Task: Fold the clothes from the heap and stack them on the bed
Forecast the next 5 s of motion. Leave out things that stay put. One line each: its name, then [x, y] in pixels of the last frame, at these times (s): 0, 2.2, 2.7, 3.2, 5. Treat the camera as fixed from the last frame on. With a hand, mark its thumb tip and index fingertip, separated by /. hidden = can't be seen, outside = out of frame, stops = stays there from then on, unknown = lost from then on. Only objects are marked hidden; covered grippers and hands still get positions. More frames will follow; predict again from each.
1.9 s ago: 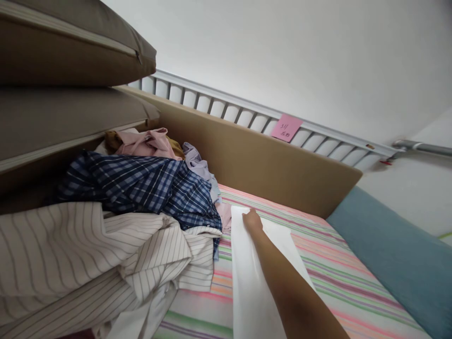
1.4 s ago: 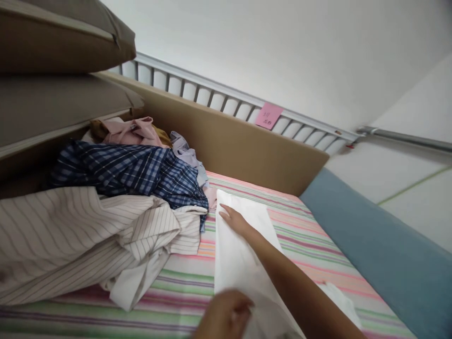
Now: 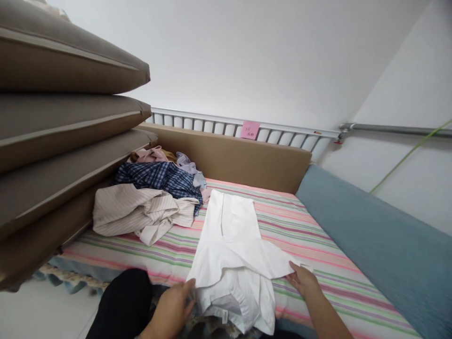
white shirt: [232, 254] [230, 255] [231, 258] [230, 254] [229, 242]
left hand: [190, 296]/[196, 278] [187, 271]/[186, 281] [201, 277]/[196, 283] [188, 260]/[186, 258] unknown
right hand: [286, 259]/[294, 261] [278, 298]/[275, 301] [268, 304]/[264, 301] [274, 297]/[270, 290] [229, 202]/[231, 198]

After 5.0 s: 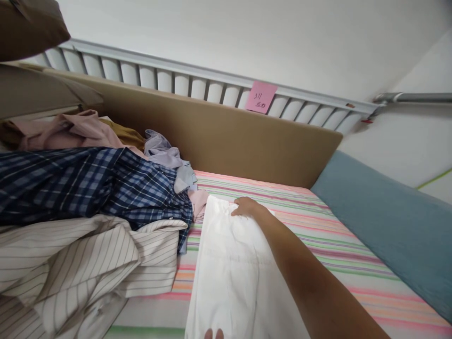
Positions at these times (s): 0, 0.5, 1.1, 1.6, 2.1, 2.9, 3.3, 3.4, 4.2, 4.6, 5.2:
white shirt: [237, 282] [244, 289] [250, 330] [248, 327] [257, 335] [261, 304] outside outside outside outside outside
right hand: [233, 215]/[234, 206] [244, 209]/[248, 208] [262, 306]/[257, 299] [237, 289]/[228, 263] [241, 250]/[246, 250] [248, 211]/[253, 213] [273, 296]/[282, 299] outside outside outside outside/[293, 325]

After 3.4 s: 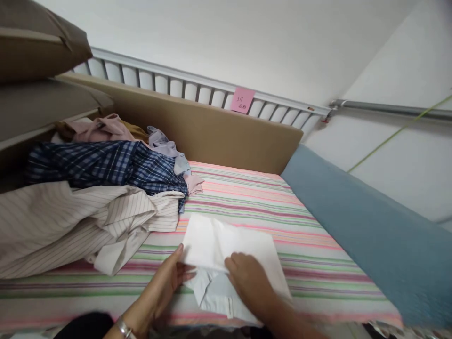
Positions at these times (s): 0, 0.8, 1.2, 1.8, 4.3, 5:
white shirt: [230, 254] [229, 277] [232, 287] [231, 280] [254, 215] [224, 269]
left hand: [185, 248]/[195, 250] [188, 286]/[186, 284] [202, 260]/[200, 243] [219, 270]/[218, 245] [198, 210]/[197, 204] [169, 302]/[165, 301]
right hand: [230, 268]/[229, 268] [282, 331]/[261, 313] [261, 280]/[251, 266] [244, 263]/[249, 247] [297, 231]/[289, 223] [274, 303]/[269, 298]

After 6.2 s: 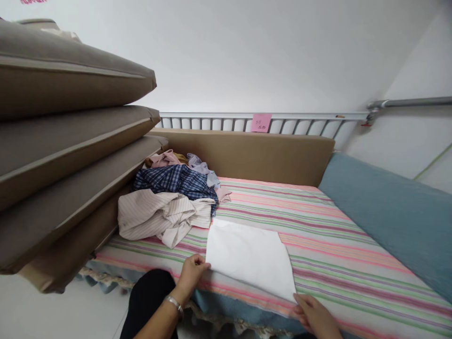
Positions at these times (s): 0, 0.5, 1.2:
left hand: [211, 264]/[204, 266] [212, 251]/[207, 256] [216, 228]/[216, 231]
right hand: [294, 291]/[296, 299] [261, 267]/[262, 253] [261, 270]/[263, 254]

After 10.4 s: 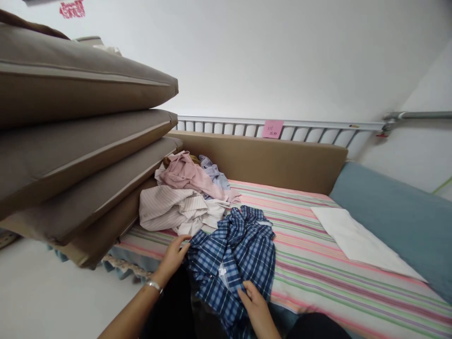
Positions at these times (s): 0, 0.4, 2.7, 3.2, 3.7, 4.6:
blue plaid shirt: [233, 259] [234, 255] hidden hidden [298, 120] [253, 217]
left hand: [189, 245]/[193, 238] [205, 228]/[209, 228] unknown
right hand: [238, 289]/[237, 292] [246, 276]/[247, 279] unknown

